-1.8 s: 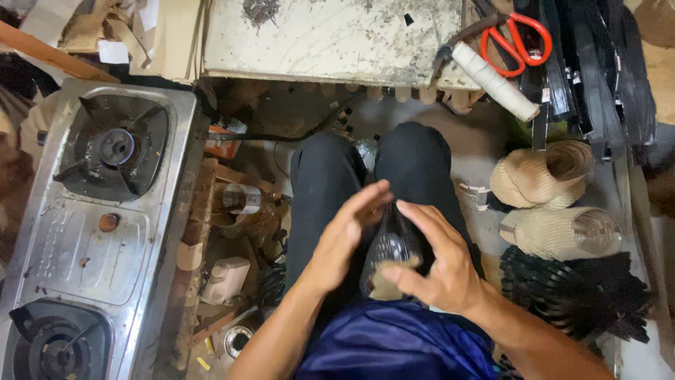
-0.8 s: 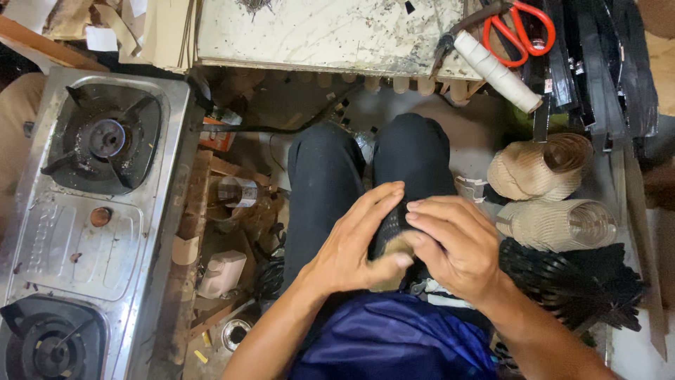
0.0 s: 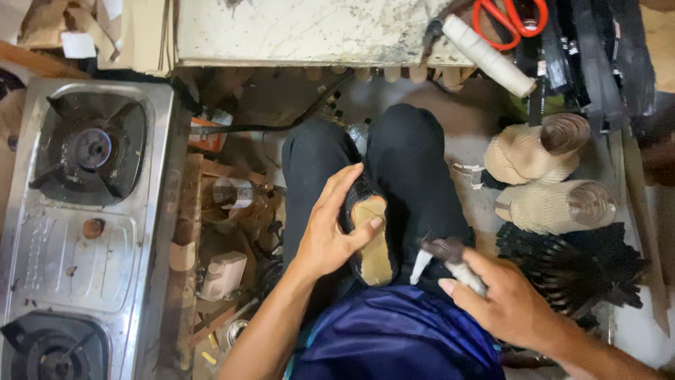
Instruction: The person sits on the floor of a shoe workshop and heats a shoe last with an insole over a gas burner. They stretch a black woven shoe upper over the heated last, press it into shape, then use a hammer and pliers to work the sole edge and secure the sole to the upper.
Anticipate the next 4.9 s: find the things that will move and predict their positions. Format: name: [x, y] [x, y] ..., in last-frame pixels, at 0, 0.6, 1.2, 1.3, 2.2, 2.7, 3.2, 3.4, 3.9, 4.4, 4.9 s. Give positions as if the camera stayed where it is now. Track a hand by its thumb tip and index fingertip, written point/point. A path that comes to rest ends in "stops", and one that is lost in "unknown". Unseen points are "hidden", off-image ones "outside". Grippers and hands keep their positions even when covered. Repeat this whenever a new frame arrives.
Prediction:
shoe last with black woven upper: [368, 230] [396, 243] [379, 235] [380, 234] [375, 238] [380, 242] [388, 244] [394, 243] [382, 244] [340, 265] [384, 265]
metal pliers with white-wrapped handles: [445, 262] [453, 243] [410, 232] [412, 235] [399, 241] [430, 258] [431, 254] [446, 254] [410, 237] [389, 260] [408, 247]
left hand: [375, 224]/[361, 167] [405, 242]/[397, 180] [386, 230]/[389, 167] [388, 232]/[382, 170] [375, 233]/[374, 181] [381, 240]/[379, 193] [390, 242]/[389, 193] [394, 245]/[393, 198] [378, 225]/[374, 179] [340, 244]/[331, 198] [374, 241]/[374, 197]
right hand: [446, 288]/[438, 252] [453, 261]/[441, 258] [399, 241]/[405, 227] [400, 245]/[406, 231] [399, 256]/[395, 239] [431, 260]/[414, 261] [434, 265]/[411, 254] [445, 258]/[430, 265] [409, 252]/[400, 232] [367, 273]/[380, 242] [399, 255]/[403, 230]

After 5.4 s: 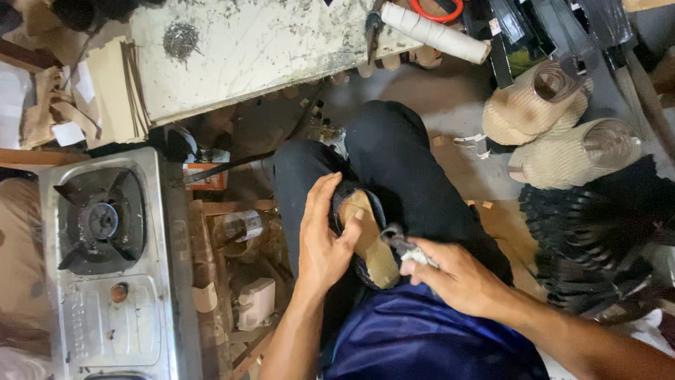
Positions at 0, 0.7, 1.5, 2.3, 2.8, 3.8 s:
shoe last with black woven upper: [366, 234] [379, 235] [378, 233] [368, 235] [369, 232] [358, 220]
metal pliers with white-wrapped handles: [408, 250] [426, 226] [411, 218] [393, 228] [389, 216] [403, 205]
left hand: [356, 216]/[338, 176] [376, 232]/[363, 181] [364, 211]/[362, 171] [356, 205]/[351, 191] [362, 223]/[350, 180] [361, 218]/[338, 169]
right hand: [409, 261]/[400, 246] [425, 238]/[419, 232] [406, 232]/[402, 222] [402, 243]/[402, 237] [389, 225]/[402, 223] [408, 217]/[407, 223]

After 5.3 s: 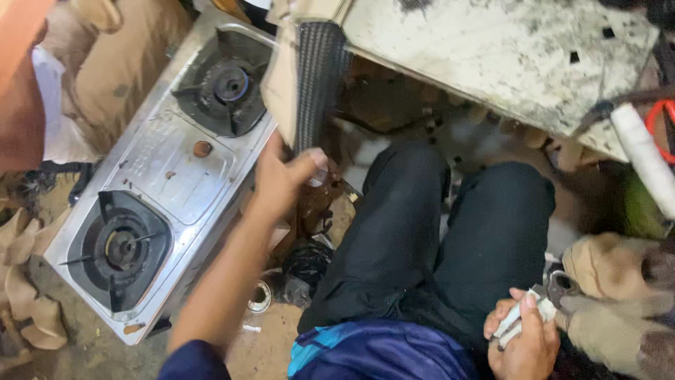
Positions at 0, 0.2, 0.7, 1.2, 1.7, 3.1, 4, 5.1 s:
shoe last with black woven upper: [306, 84] [195, 23] [212, 115] [466, 224] [472, 227] [475, 230] [460, 219] [535, 194]
metal pliers with white-wrapped handles: [533, 308] [528, 298] [517, 302] [466, 282] [464, 280] [505, 275] [468, 257] [449, 299]
left hand: [322, 155]/[299, 113] [241, 49]/[199, 26] [221, 177]/[188, 125] [425, 227]/[436, 202] [431, 255]/[447, 229] [464, 237]/[481, 208] [425, 243]/[444, 198] [521, 212]/[548, 166]
right hand: [534, 292]/[516, 286] [525, 283]/[508, 278] [505, 296]/[495, 285] [464, 293]/[455, 281] [465, 300]/[468, 263] [503, 294]/[512, 270] [465, 268]/[473, 267] [444, 304]/[443, 317]

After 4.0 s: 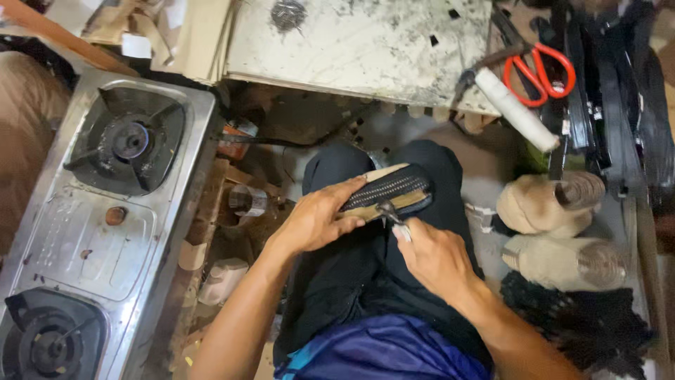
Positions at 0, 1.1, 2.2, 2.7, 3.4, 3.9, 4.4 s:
shoe last with black woven upper: [382, 193] [422, 151] [391, 196] [393, 194] [395, 192] [398, 188] [396, 180]
metal pliers with white-wrapped handles: [398, 224] [398, 268] [386, 243] [385, 243] [410, 231] [412, 238] [412, 208]
left hand: [359, 224]/[363, 179] [418, 170]/[423, 125] [349, 234]/[361, 202] [372, 217]/[380, 189] [371, 217]/[380, 186] [370, 209]/[379, 179] [367, 211]/[368, 176]
right hand: [398, 235]/[405, 231] [395, 274]/[399, 286] [388, 259]/[390, 230] [382, 254]/[382, 237] [415, 249]/[415, 219] [408, 245]/[415, 232] [408, 213]/[418, 216]

